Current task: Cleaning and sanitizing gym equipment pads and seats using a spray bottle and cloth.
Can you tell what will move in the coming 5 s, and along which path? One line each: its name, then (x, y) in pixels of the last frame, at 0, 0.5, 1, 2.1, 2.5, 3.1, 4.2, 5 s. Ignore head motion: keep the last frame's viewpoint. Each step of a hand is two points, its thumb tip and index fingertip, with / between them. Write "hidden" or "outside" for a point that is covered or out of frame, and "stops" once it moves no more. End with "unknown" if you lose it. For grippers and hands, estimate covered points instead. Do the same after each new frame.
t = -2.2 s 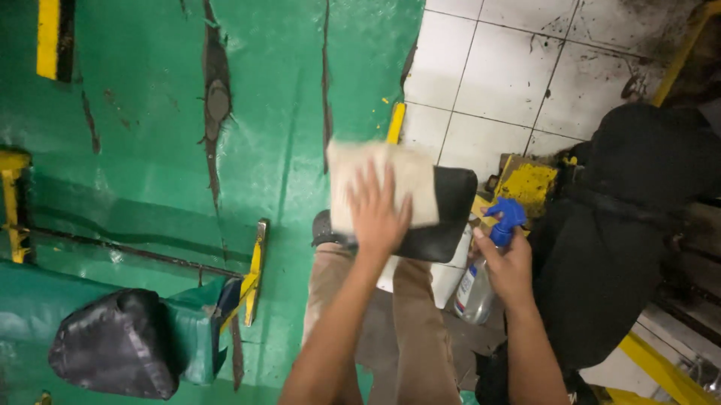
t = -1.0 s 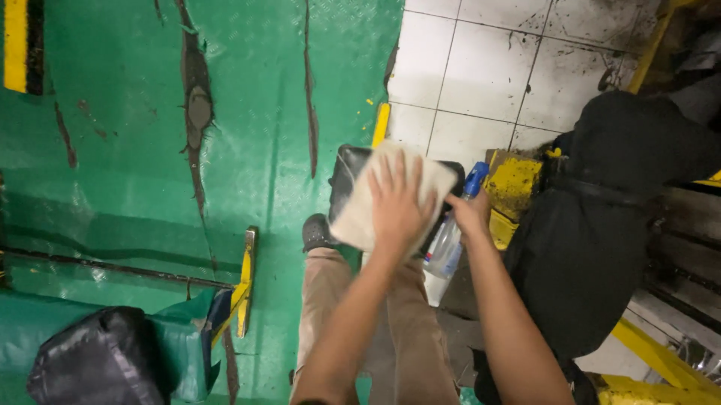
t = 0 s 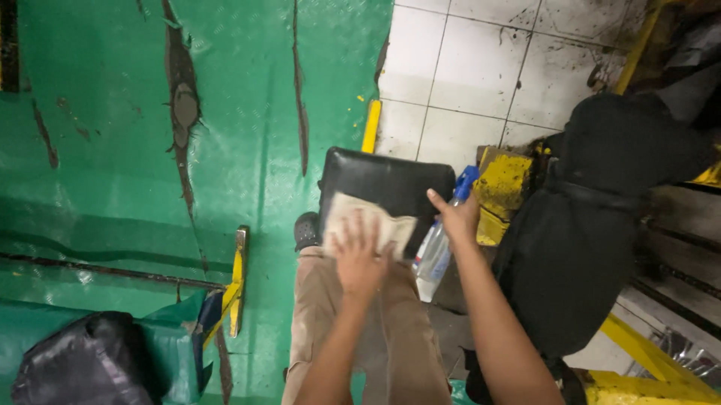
beige cleaning cloth: (367, 227) (391, 200) (388, 221) (314, 273) (347, 294) (408, 202) (344, 178) (422, 245)
clear spray bottle with blue trigger: (444, 231) (445, 229) (417, 262) (233, 271) (254, 228) (299, 178) (304, 184) (306, 185)
left hand: (394, 241)/(380, 210) (429, 195)/(412, 162) (402, 297)/(394, 230) (259, 267)/(248, 266) (269, 207)/(247, 201) (312, 163)/(287, 165) (314, 171)/(293, 173) (315, 170)/(296, 171)
right hand: (430, 191)/(453, 191) (435, 195)/(455, 195) (406, 248)/(427, 220) (317, 299)/(322, 272) (356, 318)/(360, 313) (377, 202)/(400, 174) (331, 152)/(346, 158) (383, 250)/(413, 238)

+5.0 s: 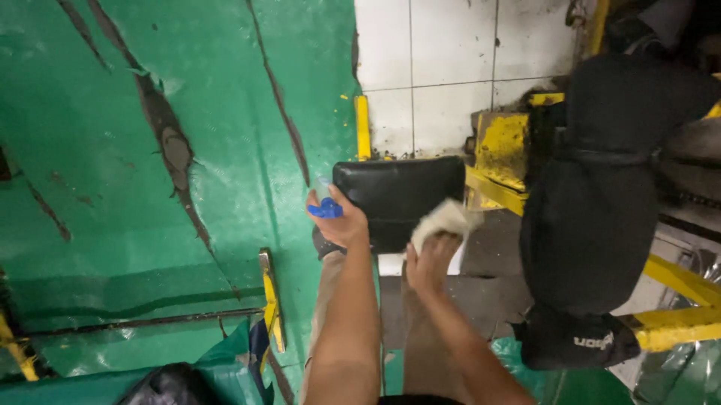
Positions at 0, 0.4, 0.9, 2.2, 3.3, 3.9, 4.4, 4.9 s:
beige cleaning cloth: (445, 227) (421, 174) (411, 190) (377, 227) (373, 227) (367, 238) (353, 194) (367, 228)
clear spray bottle with blue trigger: (324, 201) (327, 203) (325, 203) (451, 206) (472, 216) (468, 217) (466, 225) (464, 227)
left hand: (329, 186)/(311, 191) (331, 186)/(312, 192) (330, 187)/(312, 192) (426, 236)/(382, 212) (401, 203)/(364, 183) (382, 234)/(345, 230) (410, 170)/(399, 146) (397, 234)/(370, 214)
right hand: (409, 242)/(435, 223) (396, 170)/(405, 149) (390, 198)/(397, 168) (434, 219)/(447, 194) (448, 226)/(454, 199) (447, 227)/(452, 203) (446, 234)/(454, 208) (444, 234)/(452, 209)

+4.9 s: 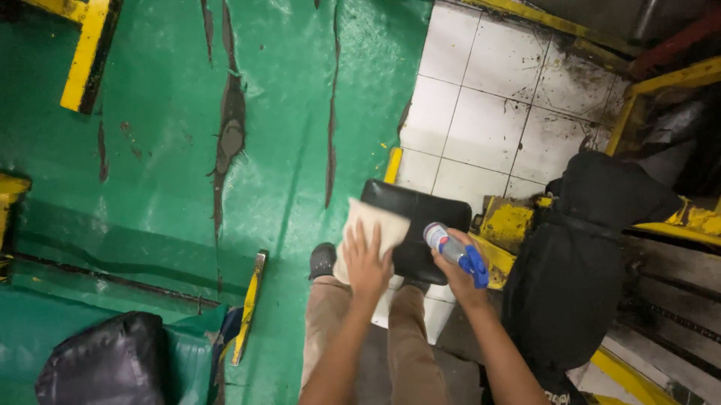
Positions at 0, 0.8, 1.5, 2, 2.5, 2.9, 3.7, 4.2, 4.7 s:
beige cleaning cloth: (370, 236) (384, 203) (406, 289) (442, 328) (425, 315) (405, 299) (430, 234) (422, 209) (446, 222)
clear spray bottle with blue trigger: (453, 251) (455, 250) (457, 256) (465, 258) (408, 298) (360, 266) (348, 200) stops
left hand: (393, 248)/(377, 222) (437, 206)/(427, 195) (393, 277)/(407, 273) (434, 323)/(428, 311) (396, 318)/(393, 276) (401, 280)/(385, 249) (361, 196)/(331, 192) stops
right hand: (434, 252)/(447, 233) (436, 250)/(451, 231) (437, 259)/(455, 239) (444, 258)/(464, 242) (390, 320)/(409, 289) (403, 321)/(411, 307) (391, 235)/(436, 215) (402, 187)/(416, 186) (429, 209)/(446, 200)

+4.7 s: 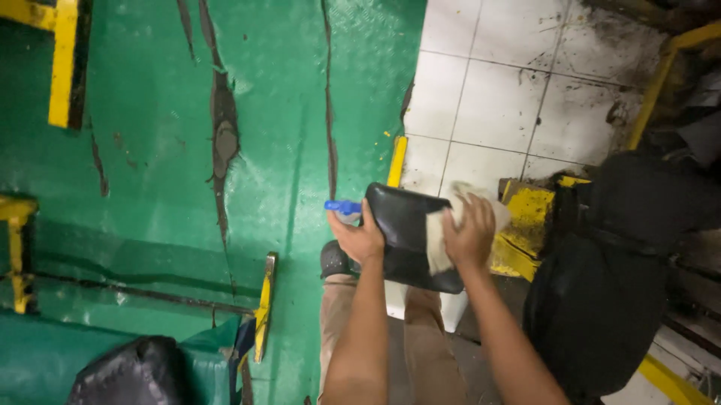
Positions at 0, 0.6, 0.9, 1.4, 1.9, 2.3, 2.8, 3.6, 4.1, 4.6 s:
beige cleaning cloth: (460, 227) (405, 237) (394, 218) (470, 269) outside (662, 269) outside outside (689, 222) (687, 220)
clear spray bottle with blue trigger: (347, 213) (334, 225) (310, 257) (316, 286) (415, 340) outside outside outside outside outside
left hand: (366, 201)/(330, 205) (354, 220)/(328, 216) (335, 247)/(308, 236) (344, 283)/(317, 267) (430, 359)/(406, 326) outside outside outside outside outside/(625, 385)
right hand: (441, 215)/(459, 202) (372, 262)/(372, 232) (362, 220)/(368, 194) (447, 281)/(466, 265) outside (622, 266)/(649, 231) outside/(566, 401) (574, 396)/(596, 375) (635, 226)/(655, 195) (632, 235)/(634, 208)

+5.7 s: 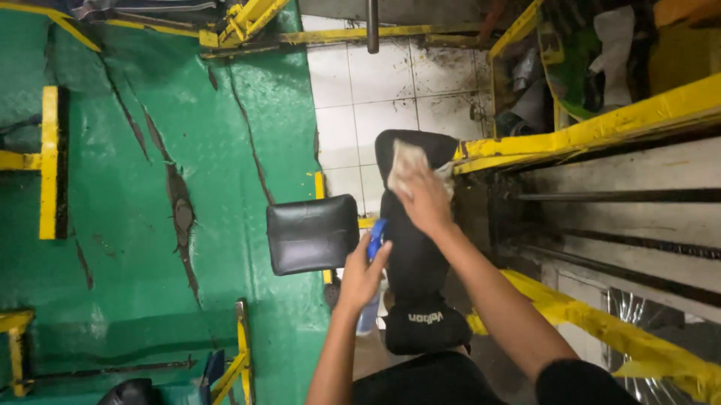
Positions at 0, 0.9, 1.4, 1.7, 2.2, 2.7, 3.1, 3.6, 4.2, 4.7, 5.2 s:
beige cleaning cloth: (415, 171) (410, 186) (425, 350) (441, 318) (528, 311) (455, 307) (416, 243) (407, 144) (496, 138) (503, 118) (417, 151)
clear spray bottle with blue trigger: (371, 281) (317, 342) (309, 352) (316, 357) (370, 352) (403, 345) (386, 350) (354, 321) (387, 289) (385, 288) (385, 303)
left hand: (390, 245)/(381, 233) (334, 331)/(329, 310) (330, 341)/(328, 320) (335, 348)/(333, 327) (390, 353)/(382, 327) (425, 337)/(412, 315) (404, 331)/(392, 310) (369, 321)/(358, 293) (410, 291)/(398, 275) (407, 286)/(399, 270) (407, 297)/(396, 281)
right hand: (396, 186)/(397, 172) (386, 186)/(402, 154) (421, 378)/(417, 346) (417, 326)/(441, 309) (514, 316)/(533, 303) (448, 327)/(463, 302) (393, 269)/(398, 236) (383, 140)/(394, 129) (482, 139)/(499, 124) (496, 118)/(504, 115) (398, 164)/(402, 144)

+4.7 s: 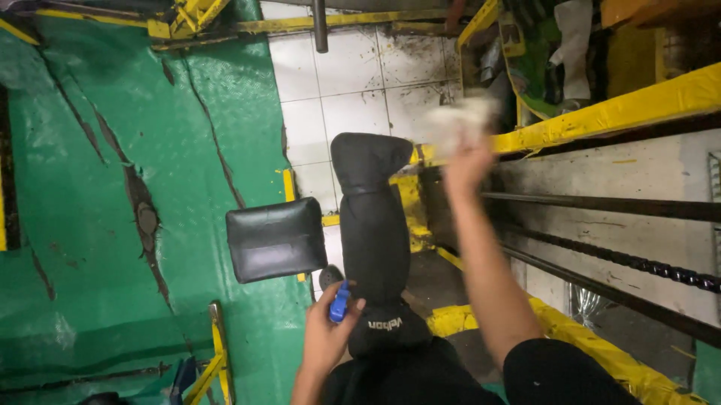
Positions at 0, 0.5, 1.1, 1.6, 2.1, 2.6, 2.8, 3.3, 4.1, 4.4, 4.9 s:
beige cleaning cloth: (460, 126) (374, 160) (395, 336) (485, 316) (433, 336) (375, 271) (374, 257) (405, 242) (378, 167) (377, 125) (361, 228)
clear spray bottle with blue trigger: (339, 307) (340, 323) (312, 367) (315, 378) (344, 375) (331, 366) (320, 360) (304, 365) (298, 332) (305, 331) (311, 328)
left hand: (361, 304)/(354, 288) (361, 317)/(352, 299) (333, 370)/(326, 347) (337, 386)/(326, 363) (365, 379)/(351, 352) (350, 361)/(337, 347) (339, 354)/(330, 343) (323, 361)/(312, 345) (318, 329)/(307, 311) (325, 326)/(313, 308) (330, 324)/(316, 309)
right hand: (452, 126)/(461, 122) (356, 173)/(359, 153) (392, 368)/(380, 347) (465, 321)/(479, 307) (441, 349)/(446, 330) (362, 281)/(379, 246) (353, 260)/(369, 227) (404, 234)/(411, 226) (373, 193)/(374, 167) (368, 125)/(383, 125) (363, 250)/(342, 234)

